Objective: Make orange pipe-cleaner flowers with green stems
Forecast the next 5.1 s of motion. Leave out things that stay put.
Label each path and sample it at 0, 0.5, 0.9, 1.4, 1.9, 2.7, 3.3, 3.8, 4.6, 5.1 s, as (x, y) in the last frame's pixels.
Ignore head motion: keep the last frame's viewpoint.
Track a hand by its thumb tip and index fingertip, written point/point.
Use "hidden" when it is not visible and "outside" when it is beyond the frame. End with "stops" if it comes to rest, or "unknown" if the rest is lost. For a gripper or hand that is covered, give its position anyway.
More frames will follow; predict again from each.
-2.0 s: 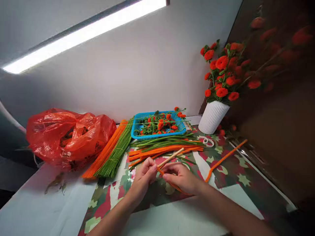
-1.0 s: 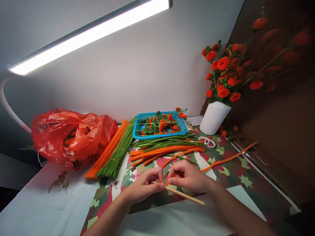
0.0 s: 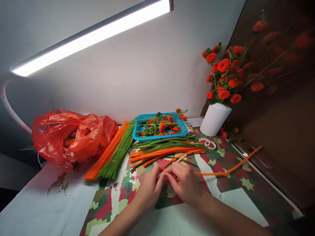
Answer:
wooden stick: (172, 164) (172, 161) (174, 162) (182, 185) (170, 186) (166, 169) (170, 159) (175, 167) (171, 182) (169, 164)
orange pipe cleaner: (210, 174) (210, 174) (212, 173) (212, 170) (212, 158) (209, 162) (208, 170) (209, 171) (209, 161) (207, 163)
left hand: (167, 173)/(165, 178) (165, 170)/(164, 178) (164, 171)/(164, 181) (168, 185)/(165, 198) (165, 186)/(161, 199) (165, 172)/(161, 184) (160, 167)/(159, 177) (163, 172)/(162, 184) (166, 182)/(162, 195) (163, 169)/(158, 181)
right hand: (168, 173)/(168, 179) (167, 172)/(165, 179) (166, 174)/(164, 175) (168, 186)/(169, 186) (166, 183)/(167, 185) (169, 169)/(167, 172) (167, 171)/(162, 168) (170, 177)/(165, 175) (168, 178)/(172, 179) (169, 167)/(167, 171)

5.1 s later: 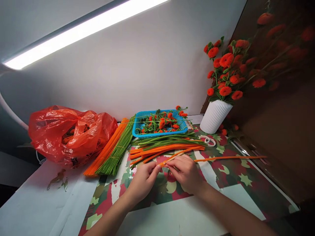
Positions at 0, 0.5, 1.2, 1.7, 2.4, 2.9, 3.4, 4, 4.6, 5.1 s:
wooden stick: (168, 161) (169, 159) (174, 160) (181, 183) (167, 169) (167, 154) (176, 179) (166, 166) (175, 171) (175, 177)
orange pipe cleaner: (207, 160) (205, 161) (205, 163) (207, 163) (203, 158) (192, 161) (196, 157) (199, 155) (197, 157) (168, 176)
left hand: (162, 165)/(158, 177) (161, 165)/(161, 175) (161, 166)/(162, 178) (168, 182)/(167, 194) (166, 170)/(161, 183) (156, 161)/(157, 171) (162, 177)/(159, 188) (162, 168)/(155, 180) (161, 171)/(157, 184) (161, 178)/(154, 187)
right hand: (169, 164)/(167, 167) (167, 166)/(164, 164) (169, 172)/(166, 168) (171, 180)/(172, 176) (171, 165)/(172, 170) (166, 182)/(178, 187) (170, 170)/(177, 168) (171, 167)/(172, 168) (170, 173)/(170, 177) (172, 171)/(174, 172)

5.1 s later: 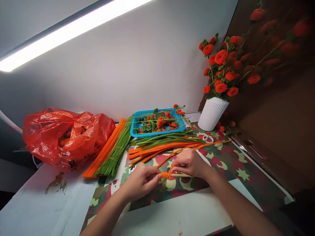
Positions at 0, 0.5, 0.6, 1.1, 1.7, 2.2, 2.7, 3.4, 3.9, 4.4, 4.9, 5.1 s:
wooden stick: (174, 175) (167, 161) (168, 160) (170, 158) (174, 172) (171, 170) (168, 157) (175, 175) (173, 176) (167, 157) stops
orange pipe cleaner: (167, 174) (165, 163) (165, 162) (165, 162) (167, 173) (167, 171) (164, 160) (168, 176) (168, 176) (164, 159) stops
left hand: (160, 176)/(153, 185) (161, 165)/(156, 177) (162, 164)/(158, 176) (160, 164)/(158, 173) (161, 171)/(153, 183) (162, 170)/(154, 182) (160, 161)/(158, 173) (159, 173)/(155, 185) (161, 175)/(155, 187) (158, 161)/(156, 173) (159, 162)/(155, 174) (159, 161)/(157, 173)
right hand: (171, 169)/(173, 170) (171, 160)/(170, 160) (171, 160)/(169, 160) (171, 165)/(167, 162) (172, 169)/(173, 166) (171, 166)/(174, 165) (172, 157)/(172, 161) (173, 176)/(174, 176) (174, 170)/(174, 171) (173, 156)/(172, 158) (173, 154)/(170, 155) (172, 155)/(168, 154)

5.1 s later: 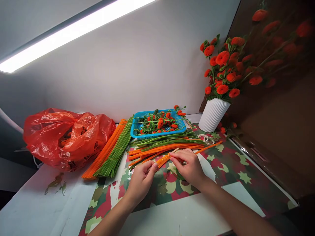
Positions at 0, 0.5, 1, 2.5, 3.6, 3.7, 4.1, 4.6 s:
wooden stick: (167, 157) (173, 165) (173, 173) (169, 157) (172, 165) (175, 177) (172, 171) (169, 165)
orange pipe cleaner: (164, 161) (168, 167) (169, 173) (168, 159) (169, 166) (172, 177) (169, 171) (168, 166)
left hand: (158, 163)/(157, 175) (158, 169)/(158, 183) (161, 175)/(154, 188) (160, 166)/(161, 174) (158, 169)/(155, 183) (160, 176)/(155, 190) (159, 171)/(154, 184) (160, 169)/(154, 181)
right hand: (172, 157)/(168, 156) (176, 166)/(175, 164) (175, 168)/(176, 165) (178, 157)/(183, 156) (180, 167)/(179, 166) (183, 177)/(181, 176) (178, 165)/(176, 168) (175, 159)/(176, 160)

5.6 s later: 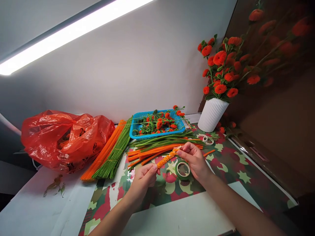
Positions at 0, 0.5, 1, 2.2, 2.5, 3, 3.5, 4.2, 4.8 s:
wooden stick: (168, 158) (170, 159) (170, 158) (173, 164) (174, 164) (173, 162) (175, 166) stops
orange pipe cleaner: (167, 159) (169, 160) (169, 160) (165, 171) (166, 171) (165, 169) (165, 173) stops
left hand: (158, 165)/(158, 176) (161, 167)/(158, 180) (159, 167)/(157, 178) (162, 172)/(161, 183) (162, 171)/(162, 183) (163, 169)/(162, 180) (163, 174)/(160, 185) (162, 173)/(159, 185) (161, 175)/(156, 186)
right hand: (178, 151)/(183, 151) (180, 156)/(177, 150) (178, 157)/(177, 148) (170, 176)/(168, 169) (169, 178)/(167, 170) (167, 175)/(164, 169) (167, 177)/(165, 175) stops

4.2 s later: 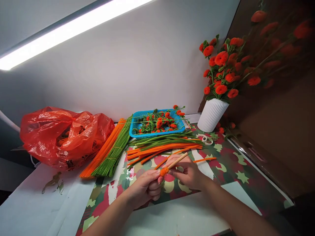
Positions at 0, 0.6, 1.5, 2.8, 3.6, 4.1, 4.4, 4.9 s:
wooden stick: (173, 164) (173, 166) (167, 166) (169, 174) (166, 154) (171, 174) (168, 161) (173, 170)
orange pipe cleaner: (164, 171) (164, 172) (164, 167) (165, 174) (161, 159) (167, 175) (165, 163) (166, 172)
left hand: (161, 171)/(158, 183) (160, 174)/(155, 185) (163, 167)/(156, 180) (162, 173)/(156, 187) (155, 162)/(154, 172) (162, 174)/(155, 187) (161, 166)/(156, 178) (156, 173)/(155, 187)
right hand: (168, 174)/(162, 172) (168, 175)/(162, 174) (168, 162)/(169, 165) (168, 169)/(175, 166) (170, 162)/(166, 161) (170, 169)/(177, 167) (171, 157)/(174, 160) (173, 171)/(174, 175)

